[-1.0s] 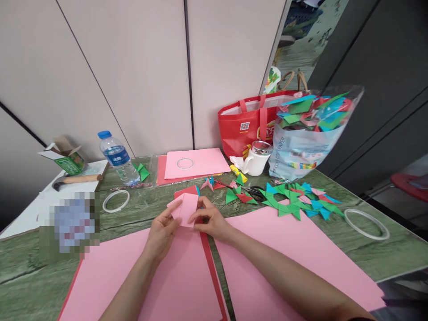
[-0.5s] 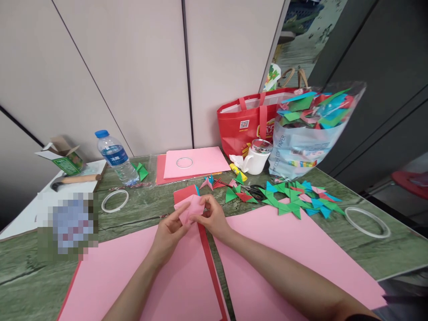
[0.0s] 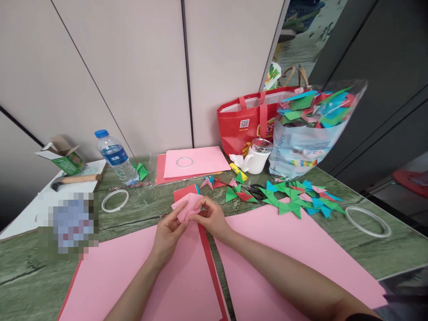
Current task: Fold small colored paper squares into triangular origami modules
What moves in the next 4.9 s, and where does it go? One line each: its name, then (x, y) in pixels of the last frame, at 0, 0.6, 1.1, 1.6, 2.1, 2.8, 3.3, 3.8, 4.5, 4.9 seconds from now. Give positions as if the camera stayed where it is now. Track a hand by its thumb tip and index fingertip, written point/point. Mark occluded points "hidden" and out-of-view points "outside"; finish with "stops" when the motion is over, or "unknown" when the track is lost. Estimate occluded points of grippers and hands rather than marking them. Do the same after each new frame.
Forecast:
small pink origami paper: (189, 207) (191, 207) (191, 207) (192, 207) (191, 207) (191, 209) (190, 209) (191, 222) (185, 215) (182, 212)
left hand: (191, 219)/(185, 202) (190, 220)/(186, 203) (191, 220)/(185, 202) (189, 218)/(187, 203) (193, 220)/(188, 203) (191, 221)/(186, 204) (188, 222)/(185, 202) (187, 227)/(189, 211) (182, 217)/(184, 208) (179, 215)/(181, 203)
right hand: (191, 217)/(198, 211) (191, 219)/(199, 193) (192, 218)/(197, 196) (192, 218)/(197, 196) (192, 218)/(195, 197) (191, 222)/(193, 198) (194, 218)/(193, 195) (198, 205)/(199, 201) (195, 212)/(187, 210) (197, 219)/(185, 212)

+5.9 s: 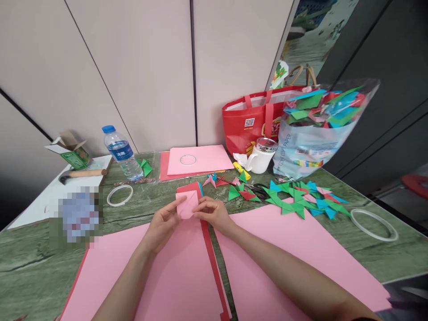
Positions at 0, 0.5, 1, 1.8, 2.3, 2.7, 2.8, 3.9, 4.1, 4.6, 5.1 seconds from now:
small pink origami paper: (187, 204) (187, 202) (186, 202) (188, 202) (188, 202) (187, 203) (188, 203) (186, 202) (187, 204) (189, 217) (189, 218)
left hand: (184, 216)/(186, 197) (187, 213)/(184, 196) (187, 212)/(183, 197) (186, 210)/(186, 198) (188, 212)/(184, 199) (189, 212)/(184, 200) (190, 213)/(185, 200) (188, 211)/(181, 199) (188, 211)/(182, 199) (189, 211)/(194, 215) (192, 213)/(195, 217)
right hand: (194, 216)/(193, 212) (195, 215)/(197, 212) (195, 216)/(199, 208) (195, 212)/(197, 206) (195, 210)/(196, 206) (193, 215)/(195, 208) (193, 216)/(196, 209) (199, 207)/(195, 204) (198, 209)/(195, 204) (199, 212)/(190, 205) (196, 215)/(190, 208)

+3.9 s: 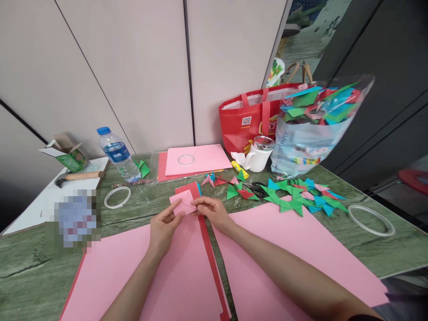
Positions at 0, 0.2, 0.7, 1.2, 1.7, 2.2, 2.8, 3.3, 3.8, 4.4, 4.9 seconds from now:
small pink origami paper: (183, 203) (185, 205) (187, 218) (187, 219) (188, 221) (192, 221) (192, 221) (192, 222) (191, 219) (189, 219) (185, 216)
left hand: (186, 212)/(179, 200) (185, 212)/(180, 200) (187, 212)/(192, 216) (190, 214)/(193, 218) (192, 216)/(194, 223) (193, 218)/(196, 226) (194, 218)/(197, 226) (194, 218)/(193, 231) (192, 216)/(191, 229) (192, 216)/(191, 228) (188, 215)/(188, 221)
right hand: (197, 208)/(192, 205) (196, 210)/(193, 205) (197, 212)/(188, 206) (194, 215)/(188, 209) (193, 212)/(190, 208) (193, 210)/(192, 214) (191, 211)/(192, 215) (191, 209)/(192, 213) (189, 206)/(190, 212) (190, 209)/(192, 214) (191, 205)/(191, 209)

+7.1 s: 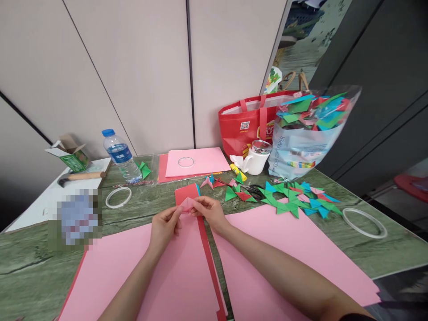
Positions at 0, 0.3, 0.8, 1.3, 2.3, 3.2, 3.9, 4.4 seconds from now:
left hand: (183, 209)/(186, 209) (180, 207)/(184, 213) (180, 206)/(183, 212) (185, 211)/(177, 195) (179, 207)/(182, 207) stops
right hand: (194, 204)/(193, 203) (191, 211)/(192, 200) (192, 211)/(193, 205) (196, 204)/(198, 198) (192, 209)/(194, 197) (194, 208)/(190, 206) (192, 212)/(189, 211) (191, 212)/(192, 212)

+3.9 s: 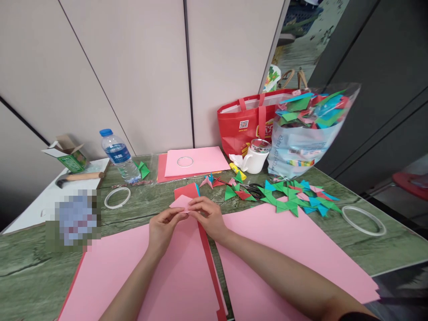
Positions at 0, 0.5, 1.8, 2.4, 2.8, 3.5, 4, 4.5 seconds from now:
left hand: (185, 213)/(184, 211) (184, 212)/(182, 209) (185, 213)/(175, 202) (186, 214)/(181, 211) (185, 213)/(180, 208) (187, 215)/(184, 211) (186, 212)/(184, 208) (181, 209)/(182, 205)
right hand: (191, 212)/(188, 211) (190, 212)/(191, 212) (189, 214)/(196, 202) (187, 216)/(190, 211) (187, 218)/(192, 212) (187, 218)/(189, 214) (189, 215)/(189, 211) (189, 214)/(189, 206)

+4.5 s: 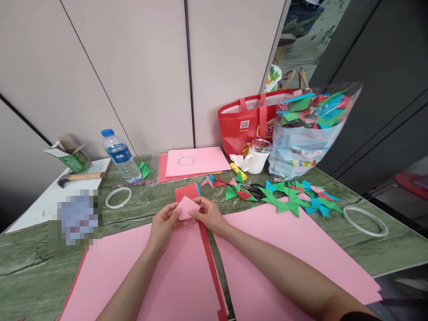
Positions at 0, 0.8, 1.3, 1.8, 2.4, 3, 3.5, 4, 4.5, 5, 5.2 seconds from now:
small pink origami paper: (187, 209) (187, 207) (188, 211) (188, 213) (190, 217) (185, 214) stops
left hand: (182, 208)/(183, 204) (187, 213)/(183, 205) (185, 212)/(185, 209) (188, 213)/(186, 213) (188, 214)/(188, 215) (185, 211)/(183, 211) (186, 212)/(183, 214) (187, 211)/(185, 213) (183, 210)/(184, 217) (184, 211)/(179, 203) (185, 213)/(181, 204)

